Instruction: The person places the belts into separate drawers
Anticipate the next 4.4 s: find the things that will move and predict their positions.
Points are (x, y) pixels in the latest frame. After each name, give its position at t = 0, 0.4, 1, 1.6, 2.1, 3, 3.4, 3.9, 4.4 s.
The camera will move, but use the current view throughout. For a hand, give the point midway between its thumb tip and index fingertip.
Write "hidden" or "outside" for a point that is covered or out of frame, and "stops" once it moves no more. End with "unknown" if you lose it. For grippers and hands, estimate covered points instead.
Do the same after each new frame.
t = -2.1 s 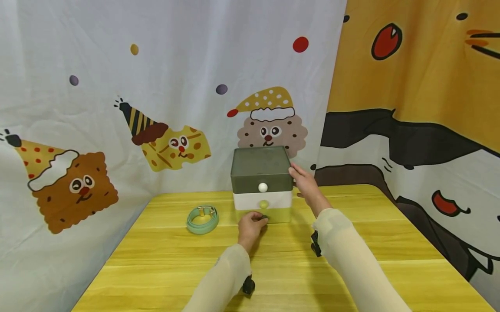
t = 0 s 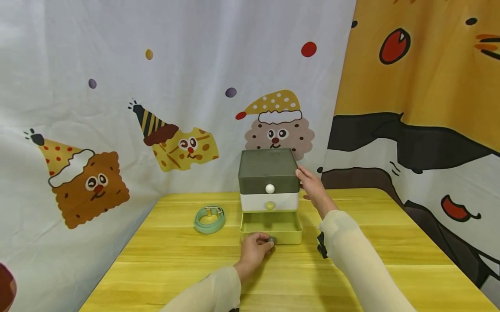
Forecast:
left hand: (274, 243) (275, 249) (275, 253) (274, 256) (267, 249) (244, 218) (230, 216) (215, 214) (202, 212)

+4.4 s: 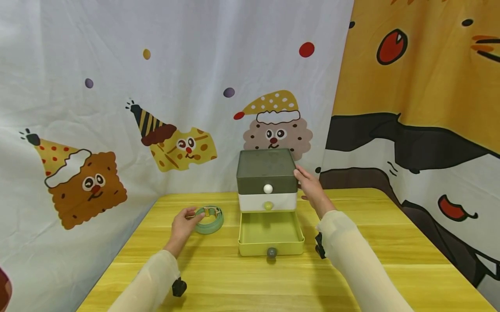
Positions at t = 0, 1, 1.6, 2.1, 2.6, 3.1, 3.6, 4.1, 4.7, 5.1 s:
left hand: (200, 212) (196, 221) (199, 222) (201, 224) (202, 227) (203, 230) (203, 229) (204, 229) (204, 227) (208, 229)

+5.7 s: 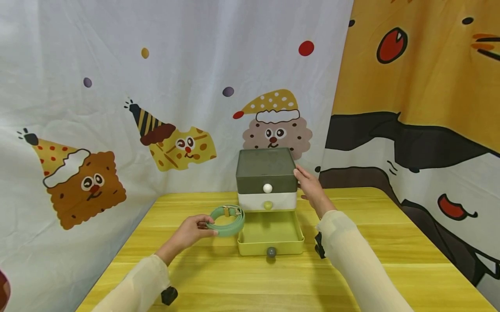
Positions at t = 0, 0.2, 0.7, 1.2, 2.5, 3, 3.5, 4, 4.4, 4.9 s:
coiled mint green belt: (227, 221) (229, 221) (238, 223) (245, 225) (261, 226) (267, 227) (270, 228) stops
left hand: (217, 230) (220, 230) (228, 231) (235, 233) (253, 234) (260, 234) (263, 234) (263, 231) (262, 229) (259, 227)

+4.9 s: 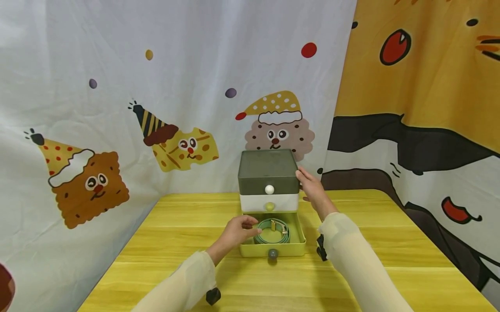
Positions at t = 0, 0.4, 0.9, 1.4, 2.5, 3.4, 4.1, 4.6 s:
left hand: (261, 228) (260, 232) (263, 237) (264, 243) (274, 259) (275, 257) (276, 256) (274, 249)

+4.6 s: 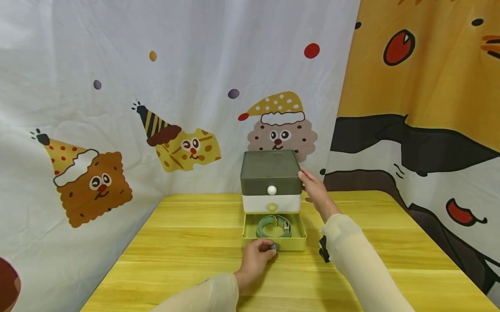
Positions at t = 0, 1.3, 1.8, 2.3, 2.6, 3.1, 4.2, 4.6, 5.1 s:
light green drawer with dark knob: (274, 239) (274, 230) (274, 228) (273, 226) (273, 224) (273, 223) (274, 220) stops
left hand: (277, 250) (276, 240) (276, 238) (275, 235) (275, 233) (274, 231) (274, 224) stops

